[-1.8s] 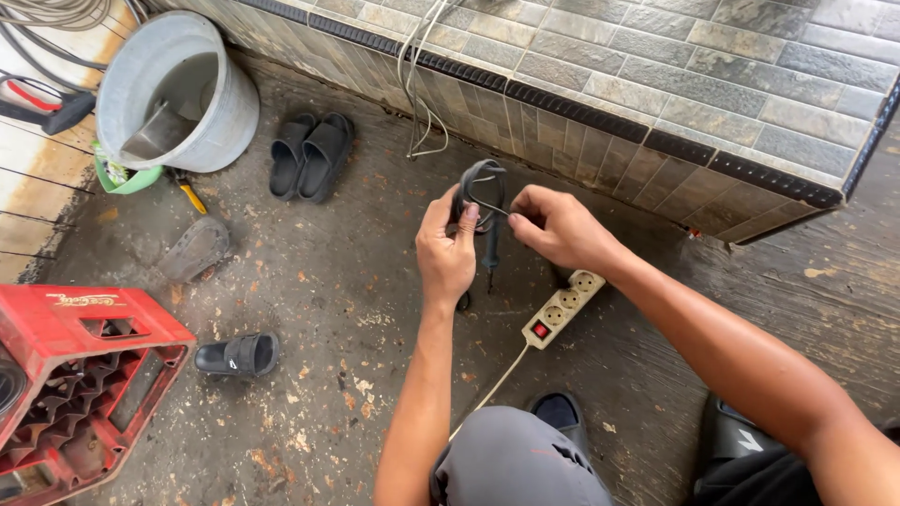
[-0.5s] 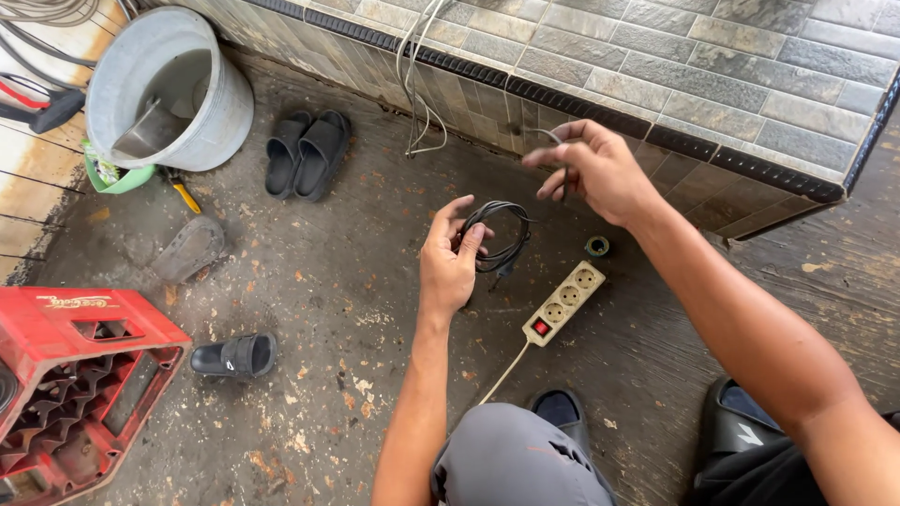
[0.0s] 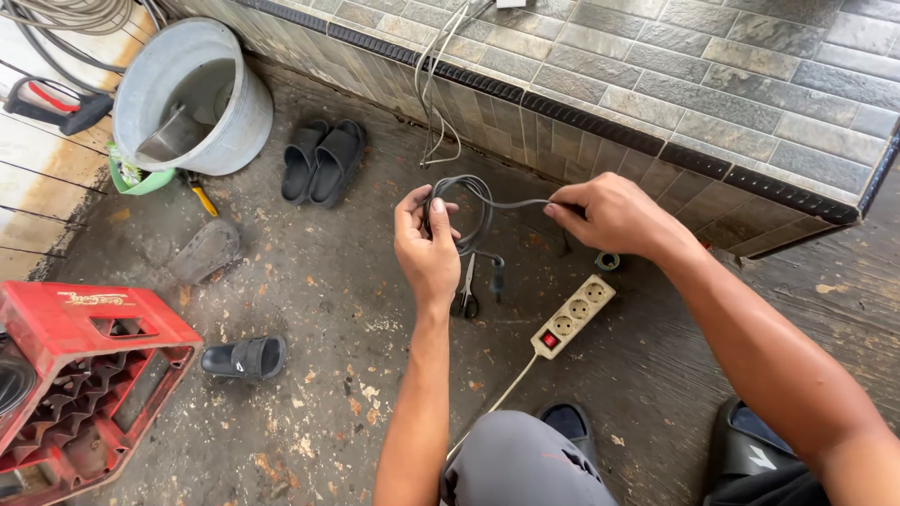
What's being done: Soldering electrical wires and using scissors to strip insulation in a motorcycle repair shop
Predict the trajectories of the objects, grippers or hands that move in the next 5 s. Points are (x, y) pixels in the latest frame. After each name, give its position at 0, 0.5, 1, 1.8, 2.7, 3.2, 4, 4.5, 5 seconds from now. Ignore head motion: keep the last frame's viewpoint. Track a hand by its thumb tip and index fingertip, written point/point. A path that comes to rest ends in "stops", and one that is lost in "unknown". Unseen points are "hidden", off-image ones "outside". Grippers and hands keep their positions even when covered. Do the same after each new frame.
blue soldering iron with black cord: (496, 275) (519, 277) (524, 262) (519, 291) (497, 320) (510, 278) (514, 270) stops
left hand: (436, 202)/(432, 191) (500, 211)/(493, 191) (501, 220)/(512, 209) (503, 228)/(514, 219) (494, 246)/(497, 220) (460, 212)/(461, 171) (502, 227)/(503, 180) (502, 218)/(508, 179) (482, 215)/(499, 183)
right hand: (552, 214)/(548, 207) (531, 210)/(529, 204) (521, 227)/(516, 213) (563, 178)/(553, 162) (604, 140)/(590, 129) (572, 173)/(552, 162) (524, 216)/(522, 204) (534, 201)/(521, 205) (519, 198)/(524, 209)

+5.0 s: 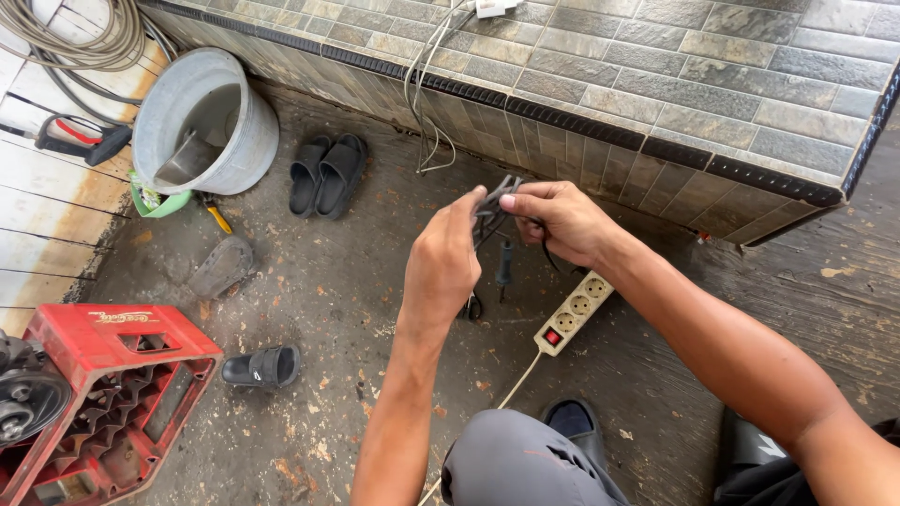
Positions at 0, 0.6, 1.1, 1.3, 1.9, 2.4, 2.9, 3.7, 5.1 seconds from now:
blue soldering iron with black cord: (503, 267) (508, 269) (509, 257) (504, 259) (521, 262) (525, 269) (512, 267) (538, 269) (532, 261)
left hand: (466, 217)/(480, 186) (433, 196)/(452, 186) (296, 156)/(276, 135) (264, 158)/(220, 127) (327, 166)/(323, 134) (443, 190)/(427, 173) (530, 222)/(491, 169) (465, 227)/(465, 205) (480, 198)/(493, 188)
right hand: (504, 199)/(510, 210) (507, 212)/(494, 175) (543, 209)/(523, 214) (555, 211)/(535, 219) (548, 199)/(533, 198) (547, 185)/(527, 170) (515, 215)/(500, 157) (611, 108)/(601, 109) (582, 134)/(577, 111)

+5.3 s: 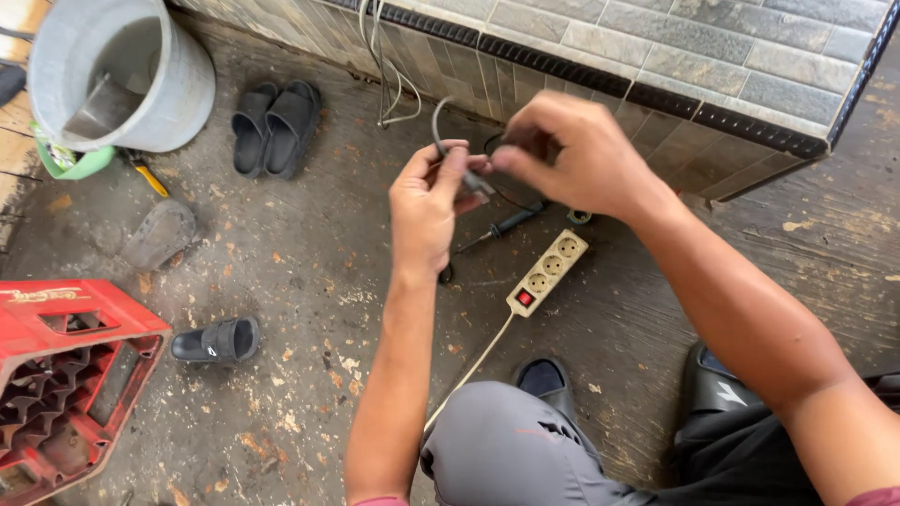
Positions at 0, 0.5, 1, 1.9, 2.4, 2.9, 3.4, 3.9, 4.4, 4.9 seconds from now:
blue soldering iron with black cord: (506, 225) (517, 218) (506, 224) (504, 222) (299, 257) (295, 268) (394, 261) (412, 271) (429, 275) (440, 279)
black-handled scissors: (446, 274) (446, 274) (446, 274) (446, 274) (446, 274) (430, 250) (487, 231) (459, 198) (456, 226) (468, 228)
left hand: (456, 155)/(463, 147) (510, 225)/(511, 229) (516, 261)/(511, 263) (495, 222)/(504, 231) (311, 249)/(307, 248) (310, 285)/(313, 272) (400, 272)/(405, 267) (411, 287)/(432, 282) (425, 293)/(440, 288) (437, 292)/(443, 284)
right hand: (507, 156)/(520, 140) (563, 222)/(558, 209) (573, 246)/(568, 231) (571, 248)/(577, 239) (535, 226)/(541, 205) (442, 286)/(451, 262) (500, 270)/(513, 243) (511, 208)/(498, 220) (494, 222)/(488, 216) (502, 224)/(503, 220)

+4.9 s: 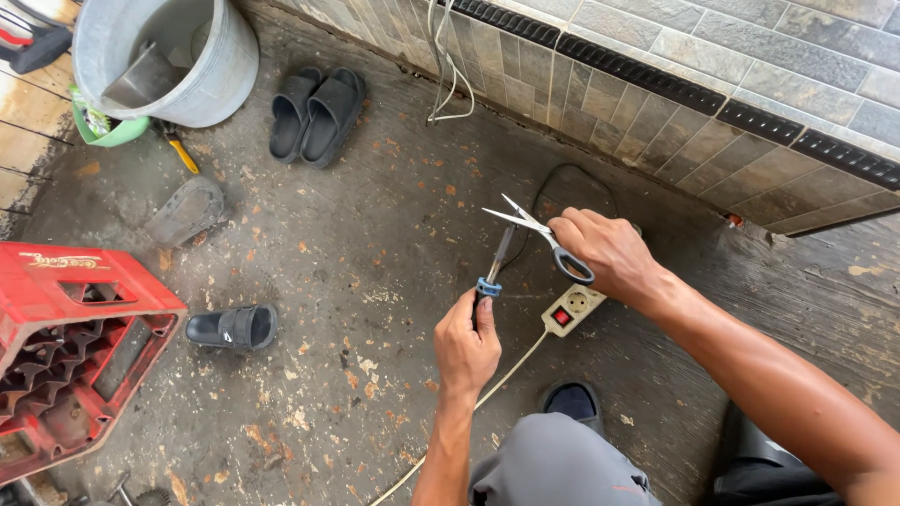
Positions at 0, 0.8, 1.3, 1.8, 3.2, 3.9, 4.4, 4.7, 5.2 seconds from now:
blue soldering iron with black cord: (488, 285) (474, 299) (474, 291) (477, 297) (481, 291) (488, 291) (484, 295) (487, 299) (478, 290)
black-handled scissors: (546, 235) (534, 247) (544, 241) (565, 233) (565, 224) (554, 239) (545, 246) (545, 248) (544, 233)
left hand: (485, 298)/(488, 291) (474, 313)/(474, 303) (478, 311)/(472, 304) (481, 316)/(471, 314) (486, 305)/(482, 308) (482, 306)/(494, 310) (476, 305)/(499, 326) (474, 308)/(501, 324) (467, 307)/(499, 315)
right hand: (559, 233)/(560, 229) (553, 257)/(551, 247) (568, 251)/(567, 248) (578, 244)/(574, 243) (563, 231)/(571, 240) (557, 238)/(568, 246) (553, 247)/(558, 249) (558, 245)/(560, 249) (556, 245)/(551, 241)

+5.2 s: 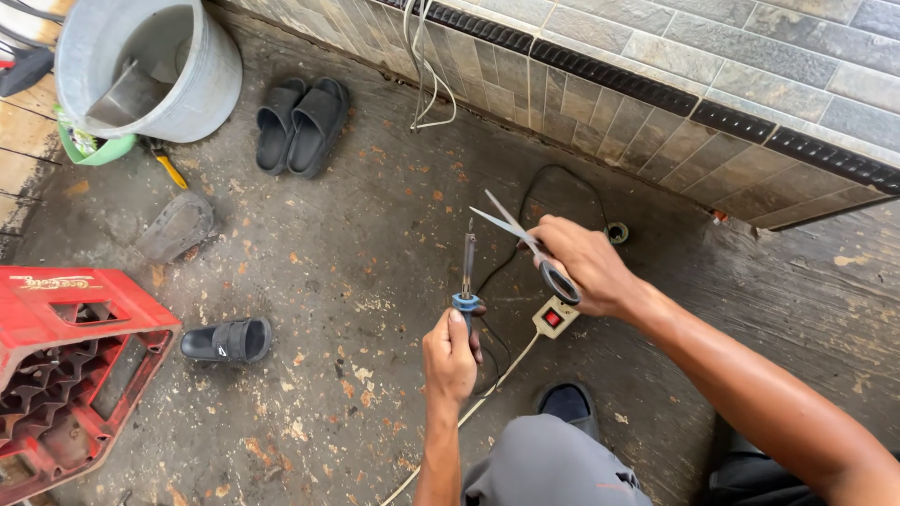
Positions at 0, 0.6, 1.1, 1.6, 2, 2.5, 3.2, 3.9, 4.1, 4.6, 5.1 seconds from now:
blue soldering iron with black cord: (465, 299) (480, 273) (483, 276) (535, 300) (540, 299) (538, 302) (535, 307) (527, 301) (529, 299) (529, 301) (534, 305)
black-handled scissors: (529, 240) (551, 195) (558, 234) (583, 252) (585, 260) (581, 264) (580, 264) (581, 263) (588, 256) stops
left hand: (455, 317)/(488, 323) (484, 280)/(496, 283) (483, 280)/(498, 284) (546, 297)/(540, 301) (549, 295)/(545, 306) (544, 298)/(541, 310) (549, 304)/(539, 314) (549, 299)/(530, 303) (550, 301)/(530, 304) stops
right hand: (541, 252)/(536, 248) (564, 207)/(585, 197) (581, 247)/(574, 238) (587, 255)/(600, 268) (584, 258)/(607, 276) (584, 259)/(603, 279) (587, 257)/(603, 283) (589, 256)/(604, 284) (595, 250)/(609, 281) stops

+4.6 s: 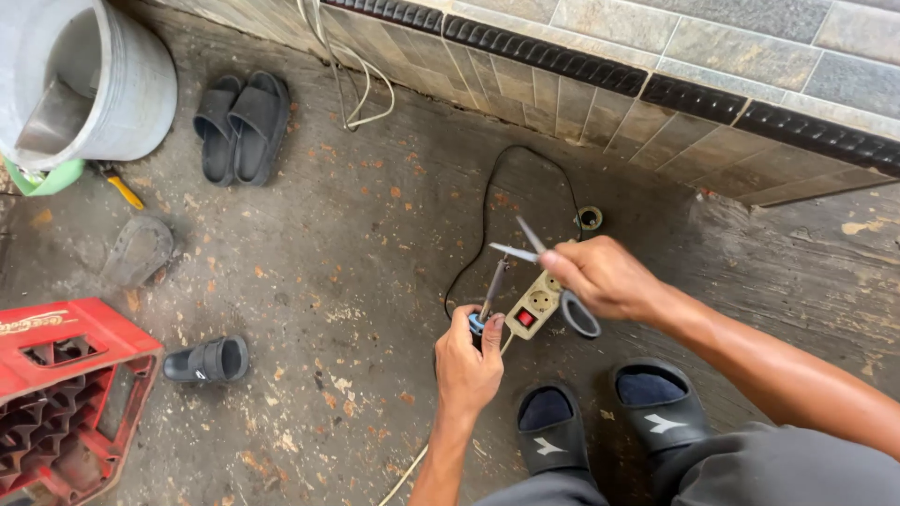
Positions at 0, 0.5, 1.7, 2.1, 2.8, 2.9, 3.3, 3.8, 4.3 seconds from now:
left hand: (500, 319)/(485, 319) (505, 325)/(489, 315) (500, 323)/(501, 325) (489, 324)/(500, 326) (491, 321)/(510, 325) (491, 320)/(509, 325) (495, 321)/(508, 327) (494, 322)/(503, 328) (492, 317)/(474, 309)
right hand: (550, 254)/(570, 284) (548, 259)/(569, 281) (540, 269)/(564, 286) (560, 248)/(575, 274) (548, 268)/(570, 265) (548, 267)/(565, 267) (558, 263)/(560, 266) (564, 264)/(566, 266) (566, 270)/(565, 269)

